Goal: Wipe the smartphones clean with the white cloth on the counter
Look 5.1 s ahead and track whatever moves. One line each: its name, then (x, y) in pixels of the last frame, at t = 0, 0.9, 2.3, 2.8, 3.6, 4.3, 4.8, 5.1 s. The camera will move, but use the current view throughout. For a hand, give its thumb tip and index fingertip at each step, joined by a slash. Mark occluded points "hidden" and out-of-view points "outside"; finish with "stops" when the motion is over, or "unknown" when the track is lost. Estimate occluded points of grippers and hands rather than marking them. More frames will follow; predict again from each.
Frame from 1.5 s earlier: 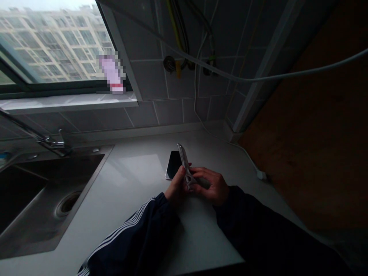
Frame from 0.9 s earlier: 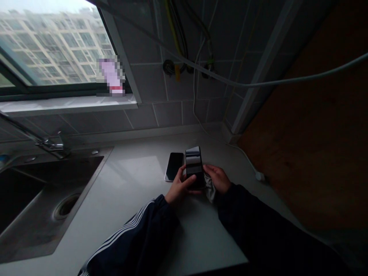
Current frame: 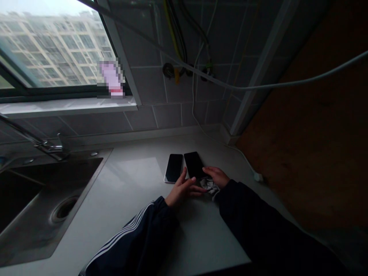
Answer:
pink-backed smartphone: (174, 168) (174, 168) (176, 167) (174, 165) (191, 176) (184, 179) (178, 176) (180, 177)
white cloth: (210, 187) (209, 188) (203, 201) (203, 201) (207, 196) (203, 182) (194, 173) (195, 174)
left hand: (195, 178)/(186, 167) (200, 181)/(199, 171) (182, 176)/(170, 155) (177, 173)/(162, 154) (184, 169)/(190, 167) (176, 168)/(188, 166) (172, 167)/(186, 166) (173, 168)/(185, 165)
right hand: (200, 168)/(201, 173) (198, 176)/(200, 161) (190, 182)/(187, 180) (189, 183)/(187, 179) (195, 172)/(191, 177) (201, 166)/(199, 161) (196, 174)/(199, 177) (197, 175)/(197, 173)

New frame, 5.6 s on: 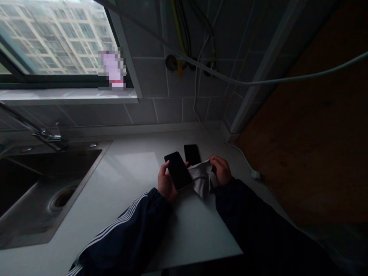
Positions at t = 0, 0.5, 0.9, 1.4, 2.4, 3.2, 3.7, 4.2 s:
pink-backed smartphone: (178, 171) (182, 173) (187, 178) (188, 181) (186, 178) (180, 175) (187, 178) (187, 181)
white cloth: (202, 178) (197, 174) (191, 170) (190, 175) (185, 179) (188, 175) (186, 183) (188, 173)
left hand: (171, 161)/(182, 160) (170, 161)/(185, 162) (171, 162)/(191, 165) (174, 164)/(194, 164) (172, 163)/(191, 163) (168, 160)/(190, 162) (175, 162)/(194, 166) (175, 161)/(195, 164)

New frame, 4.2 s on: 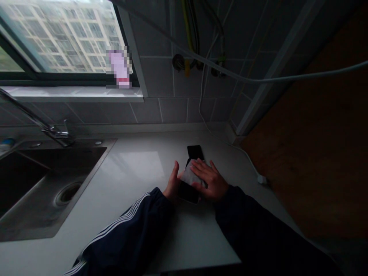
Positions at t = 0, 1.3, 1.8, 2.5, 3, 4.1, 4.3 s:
pink-backed smartphone: (191, 182) (191, 184) (187, 177) (185, 177) (183, 175) (184, 172) (186, 177)
white cloth: (192, 175) (192, 175) (194, 175) (191, 174) (186, 184) (183, 182) (186, 185)
left hand: (179, 162)/(199, 165) (179, 162)/(198, 164) (174, 161)/(194, 162) (174, 159)/(194, 160) (170, 159)/(189, 160) (168, 159)/(189, 161) (174, 162)/(194, 162)
right hand: (191, 185)/(188, 168) (195, 182)/(190, 168) (196, 185)/(188, 176) (194, 184)/(189, 167) (186, 207)/(180, 182) (182, 212)/(175, 189) (184, 194)/(180, 174)

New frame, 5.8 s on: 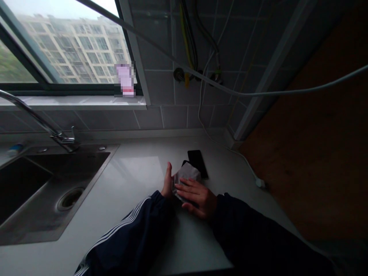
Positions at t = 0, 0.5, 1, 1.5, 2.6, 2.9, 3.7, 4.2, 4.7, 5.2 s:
pink-backed smartphone: (184, 181) (187, 183) (187, 189) hidden (191, 190) (190, 187) (191, 188) (189, 184) (190, 179) (185, 173)
white cloth: (185, 179) (186, 184) (191, 180) (194, 179) (197, 176) (200, 176) (201, 177) (201, 175) (198, 174) (201, 167)
left hand: (171, 163)/(193, 171) (175, 165)/(194, 169) (179, 165)/(199, 170) unknown
right hand: (183, 208)/(175, 194) (184, 199)/(178, 184) (194, 183)/(189, 169) (197, 178)/(192, 167) (201, 175)/(196, 166) (205, 168)/(200, 163) (204, 166)/(201, 164) (204, 166)/(202, 163) (201, 168)/(199, 169) (206, 164)/(204, 163)

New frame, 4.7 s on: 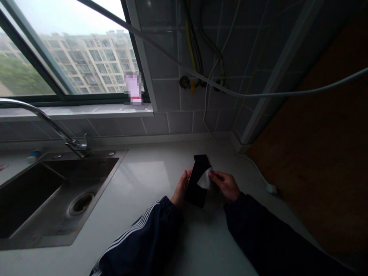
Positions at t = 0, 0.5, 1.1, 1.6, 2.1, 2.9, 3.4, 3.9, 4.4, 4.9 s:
pink-backed smartphone: (197, 185) (193, 178) (193, 185) (192, 185) (192, 184) (192, 181) (192, 179) (199, 186) (200, 182) (193, 174)
white cloth: (205, 179) (209, 171) (198, 175) (198, 178) (198, 178) (197, 182) (193, 184) (199, 179) (198, 182) (196, 186)
left hand: (187, 169)/(197, 164) (179, 167)/(191, 164) (183, 169)/(198, 169) (183, 169)/(199, 168) (185, 171)/(198, 168) (183, 169)/(194, 168) (181, 169)/(189, 167) (193, 175)/(198, 169) (195, 177)/(195, 166) (190, 174)/(194, 168)
right hand: (208, 173)/(206, 174) (214, 169)/(211, 168) (204, 191)/(197, 174) (203, 194)/(197, 174) (204, 193)/(198, 173) (203, 193)/(195, 181) (199, 199)/(191, 191) (199, 192)/(196, 172) (198, 201)/(194, 176) (205, 202)/(193, 177)

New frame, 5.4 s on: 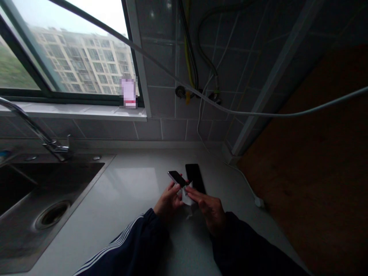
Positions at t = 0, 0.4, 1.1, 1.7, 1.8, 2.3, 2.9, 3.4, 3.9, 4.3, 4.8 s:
pink-backed smartphone: (181, 183) (178, 181) (176, 180) (186, 190) (190, 199) (191, 208) (194, 206) (188, 188) (189, 186) (179, 185) (189, 191)
white cloth: (187, 196) (189, 189) (189, 183) (190, 201) (190, 199) (199, 211) (199, 213) (190, 195) (200, 212) (199, 209) (186, 190)
left hand: (180, 185)/(181, 176) (176, 181)/(179, 176) (174, 180)/(176, 176) (186, 190)/(190, 183) (189, 196)/(194, 186) (191, 204)/(200, 197) (195, 200)/(198, 192) (185, 183)/(183, 182) (179, 179)/(185, 172) (168, 176)/(183, 174) (180, 182)/(195, 184)
right hand: (199, 203)/(186, 195) (199, 200)/(192, 187) (188, 211)/(198, 183) (193, 225)/(187, 187) (195, 223)/(190, 185) (201, 188)/(195, 180) (196, 197)/(193, 177) (194, 196)/(191, 188) (196, 191)/(193, 189) (196, 191)/(194, 192) (191, 212)/(184, 193)

